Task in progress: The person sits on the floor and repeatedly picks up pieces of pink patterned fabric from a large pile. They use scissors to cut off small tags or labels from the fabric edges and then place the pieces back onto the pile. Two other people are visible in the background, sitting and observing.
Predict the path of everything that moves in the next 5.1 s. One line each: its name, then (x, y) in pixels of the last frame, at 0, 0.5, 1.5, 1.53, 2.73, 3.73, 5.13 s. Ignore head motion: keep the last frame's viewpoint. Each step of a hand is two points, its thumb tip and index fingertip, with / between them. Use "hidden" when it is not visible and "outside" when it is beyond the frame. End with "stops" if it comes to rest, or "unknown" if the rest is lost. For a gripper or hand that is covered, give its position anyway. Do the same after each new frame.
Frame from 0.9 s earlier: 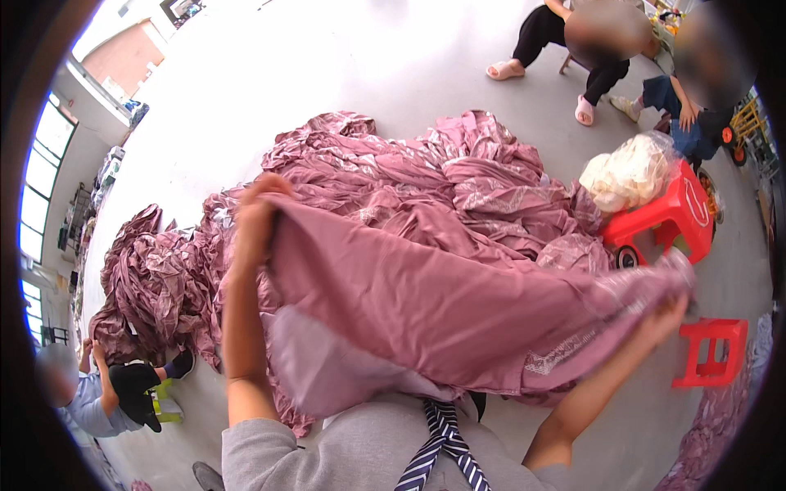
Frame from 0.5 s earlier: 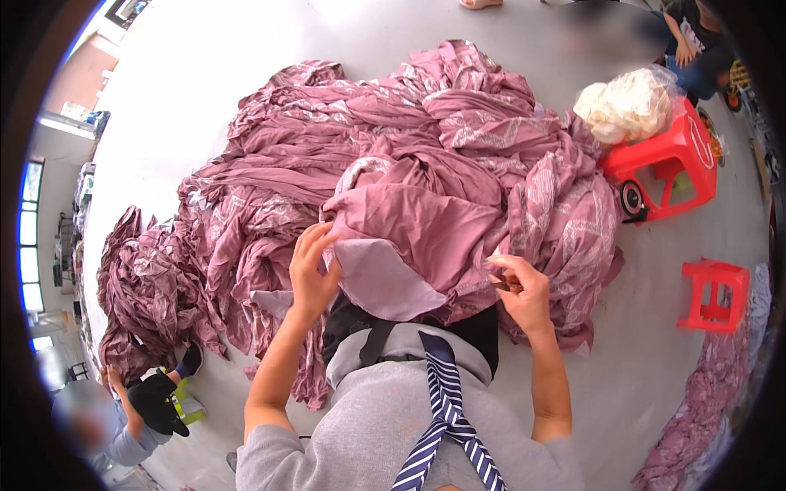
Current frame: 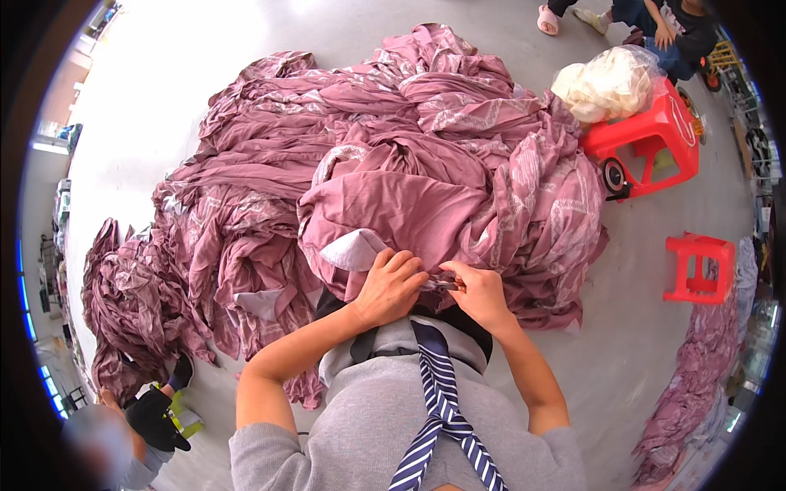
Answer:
pink patterned fabric sheet: (399, 218) (403, 215) (402, 214) (401, 213) (395, 224) (378, 216) (364, 208)
small dark thread scissors: (445, 282) (488, 269) (497, 257) (496, 256) (489, 272) (390, 275) (373, 241)
left hand: (414, 294)/(426, 275) (432, 279)/(441, 259) (429, 269)/(439, 253) (428, 269)/(438, 253) (332, 244)/(322, 236) (341, 266)/(329, 247) (358, 253)/(361, 233)
right hand: (449, 284)/(445, 268) (467, 262)/(468, 259) (477, 257)/(490, 246) (478, 256)/(491, 246) (494, 272)/(485, 258) (391, 270)/(378, 261) (376, 250)/(385, 233)

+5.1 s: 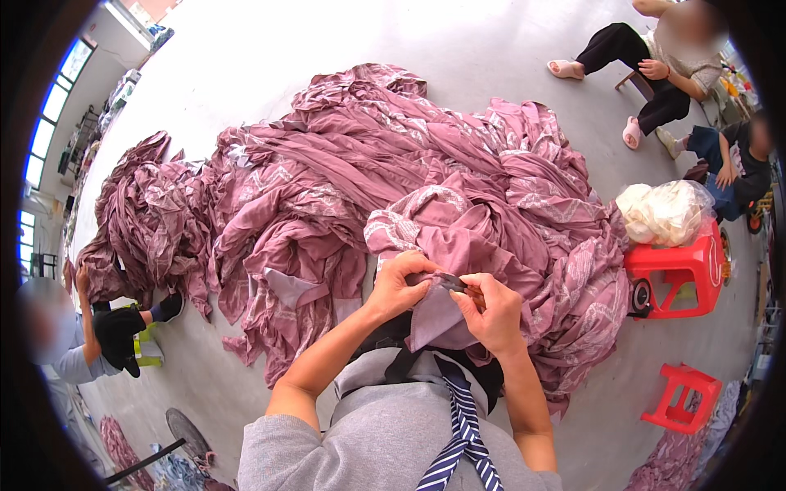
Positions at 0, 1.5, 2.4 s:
small dark thread scissors: (453, 284) (477, 330) hidden
left hand: (429, 287)/(438, 271) (387, 232)/(409, 239) (445, 284)/(453, 291)
right hand: (453, 292)/(467, 281) (457, 329)/(475, 297) (510, 276)/(510, 284)

